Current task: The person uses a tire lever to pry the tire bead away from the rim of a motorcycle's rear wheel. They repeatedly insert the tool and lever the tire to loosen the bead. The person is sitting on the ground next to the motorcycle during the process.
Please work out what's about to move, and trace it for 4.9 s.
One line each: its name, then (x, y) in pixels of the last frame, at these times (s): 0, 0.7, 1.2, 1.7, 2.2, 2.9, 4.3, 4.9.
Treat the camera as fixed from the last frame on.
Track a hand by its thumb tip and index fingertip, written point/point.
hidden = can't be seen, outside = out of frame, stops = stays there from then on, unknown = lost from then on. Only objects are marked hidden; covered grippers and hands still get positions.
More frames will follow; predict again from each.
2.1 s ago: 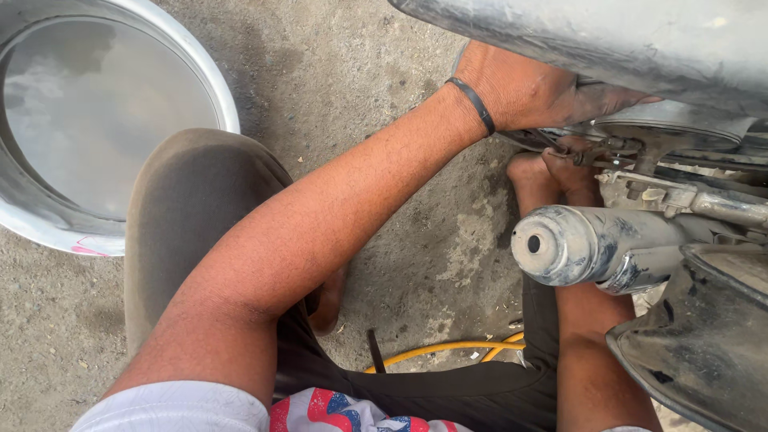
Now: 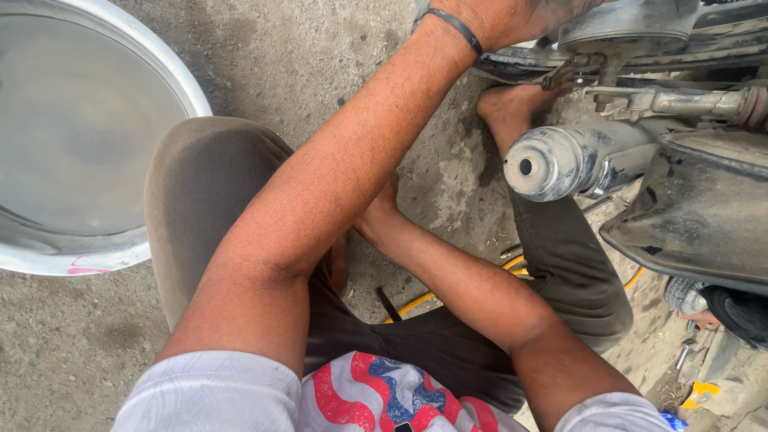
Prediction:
long steel tire lever with red handle: hidden (419, 97) (410, 157) (675, 162) (675, 129) (618, 128) (480, 242) (508, 266)
motorcycle rear wheel with black tire: hidden hidden (660, 36) (645, 39) (624, 29) (629, 48) (577, 54) (502, 75)
right hand: (348, 155)/(341, 159) (370, 75)/(363, 100) (415, 195)/(419, 176) (628, 265)/(660, 241) (630, 217)/(665, 189) (591, 227)/(610, 205) (487, 299)/(493, 288) (509, 306)/(515, 289)

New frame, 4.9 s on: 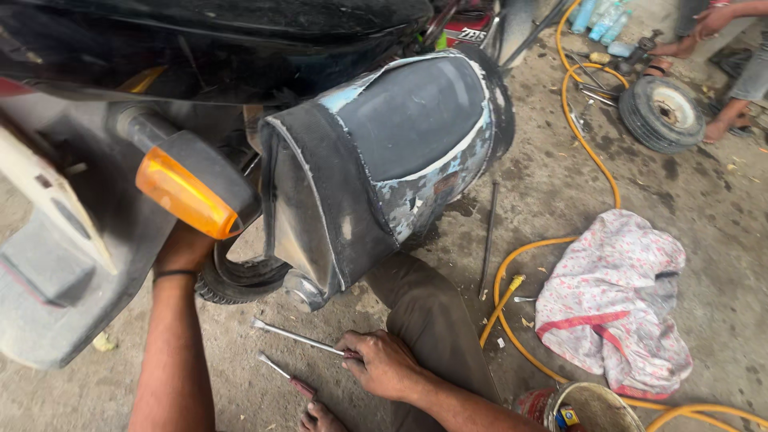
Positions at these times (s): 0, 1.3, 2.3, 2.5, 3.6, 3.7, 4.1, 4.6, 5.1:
long steel tire lever with red handle: (310, 342) (279, 313) (273, 309) (275, 306) (269, 305) (269, 303) (271, 301) (288, 306) (293, 299)
motorcycle rear wheel with black tire: (250, 252) (242, 168) (227, 172) (231, 173) (242, 201) (246, 202) (242, 169) (244, 181) (247, 181)
left hand: (233, 214)/(211, 189) (206, 210)/(170, 192) (214, 184)/(201, 178) (208, 190)/(188, 181) (224, 231)/(196, 212) (226, 233)/(200, 217) (217, 193)/(202, 187) (197, 248)/(186, 244) (217, 208)/(179, 193)
right hand: (345, 361)/(342, 346) (309, 329)/(306, 316) (304, 326)/(300, 312) (305, 325)/(301, 312) (300, 322)/(297, 309) (299, 323)/(295, 308) (301, 316)/(297, 303) (314, 321)/(311, 308) (320, 317)/(317, 303)

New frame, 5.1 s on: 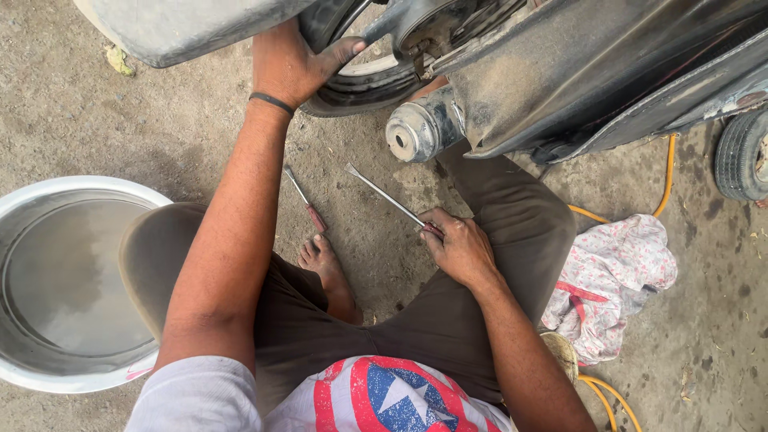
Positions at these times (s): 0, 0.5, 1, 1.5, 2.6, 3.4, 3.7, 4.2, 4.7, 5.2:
long steel tire lever with red handle: (396, 203) (393, 205) (407, 209) (429, 221) (406, 212) (170, 234) (173, 254) (386, 162) (387, 117) (397, 100)
motorcycle rear wheel with black tire: (414, 36) (413, 32) (413, 28) (362, 13) (422, 2) (372, 53) (359, 52) (385, 36) (417, 17) (411, 12)
right hand: (424, 234)/(424, 218) (422, 237)/(422, 221) (433, 237)/(432, 219) (445, 246)/(445, 229) (435, 246)/(434, 228) (279, 251)/(281, 242) (279, 253)/(284, 244) (425, 168)/(432, 167) (451, 157)/(456, 153) (435, 108)/(445, 102)

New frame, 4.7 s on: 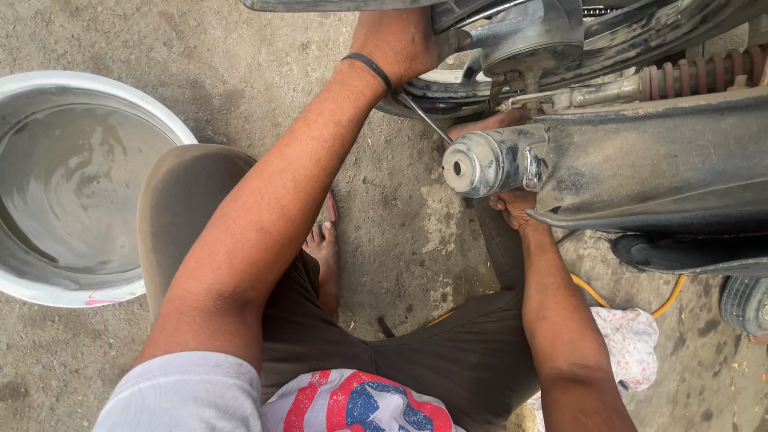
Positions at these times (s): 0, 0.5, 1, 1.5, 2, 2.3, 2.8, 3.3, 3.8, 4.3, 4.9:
long steel tire lever with red handle: (437, 128) (452, 116) (457, 111) (429, 137) (353, 172) (292, 122) (365, 140) (426, 156) (440, 152) (463, 163) (465, 137)
motorcycle rear wheel with black tire: (528, 48) (521, 40) (519, 34) (505, 34) (498, 38) (494, 36) (535, 75) (542, 36) stops
left hand: (466, 41)/(434, 10) (467, 32)/(435, 16) (464, 34)/(432, 19) (472, 13)/(435, 14) (458, 11)/(436, 13) (464, 17)/(448, 6) (584, 28)/(573, 5) (478, 36)/(461, 4) (485, 38)/(469, 3) (441, 65)/outside (450, 53)/(439, 13)
right hand: (484, 191)/(490, 189) (486, 138)/(497, 136) (457, 124)/(471, 127) (446, 165)/(453, 184) (340, 183)/(336, 212) (254, 105)/(251, 133) (320, 127)/(320, 143) (406, 203)/(420, 211) (441, 204)/(454, 218) (466, 254)/(477, 223) (458, 230)/(464, 223)

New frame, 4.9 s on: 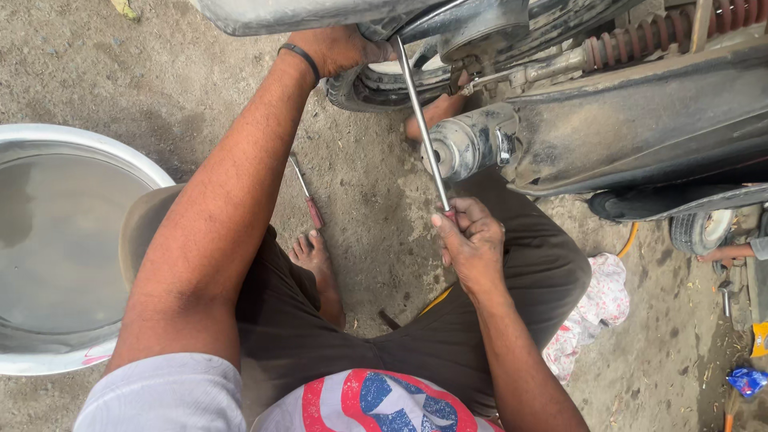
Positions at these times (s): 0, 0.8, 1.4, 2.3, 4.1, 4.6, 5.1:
long steel tire lever with red handle: (425, 137) (413, 115) (414, 95) (346, 163) (450, 134) (440, 133) (303, 233)
motorcycle rear wheel with black tire: (480, 36) (453, 42) (443, 32) (448, 36) (471, 34) (475, 47) (457, 40)
left hand: (397, 60)/(381, 24) (396, 48)/(379, 24) (397, 40)/(374, 23) (403, 39)/(362, 34) (415, 47)/(403, 9) (408, 37)/(395, 28) (428, 32)/(420, 31)
right hand: (434, 224)/(438, 216) (425, 125)/(434, 114) (407, 97)/(422, 98) (344, 180)/(350, 213) (463, 216)/(473, 185) (444, 218)/(459, 197) (307, 249)/(325, 246)

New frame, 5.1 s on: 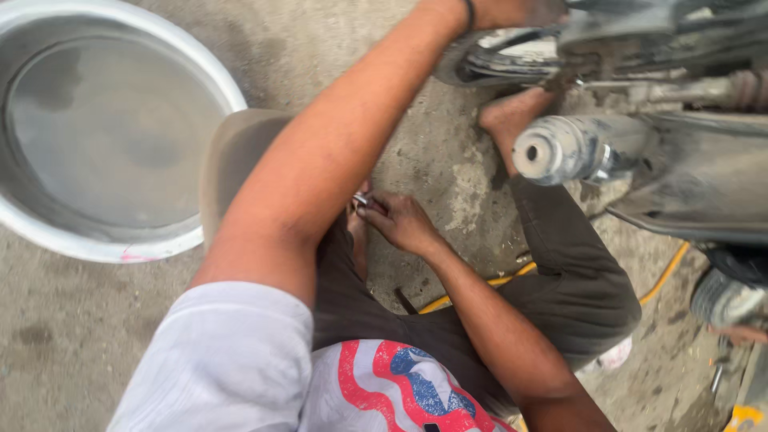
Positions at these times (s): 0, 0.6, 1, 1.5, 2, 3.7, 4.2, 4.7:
long steel tire lever with red handle: (362, 199) (383, 179) (491, 129) (504, 115) (498, 108) (466, 97) (453, 157) (542, 206)
motorcycle rear wheel with black tire: (600, 38) (581, 24) (597, 45) (587, 49) (600, 41) hidden (647, 52) (600, 77)
left hand: (572, 20)/(557, 17) (560, 17)/(536, 6) (562, 27)/(532, 14) (547, 31)/(530, 3) (564, 23)/outside unknown
right hand: (363, 217)/(380, 218) (402, 191)/(419, 190) (502, 156)/(523, 164) (496, 110)/(528, 109) (502, 125)/(508, 129) (384, 121)/(386, 119) (453, 196)/(455, 176) (527, 292)/(549, 260)

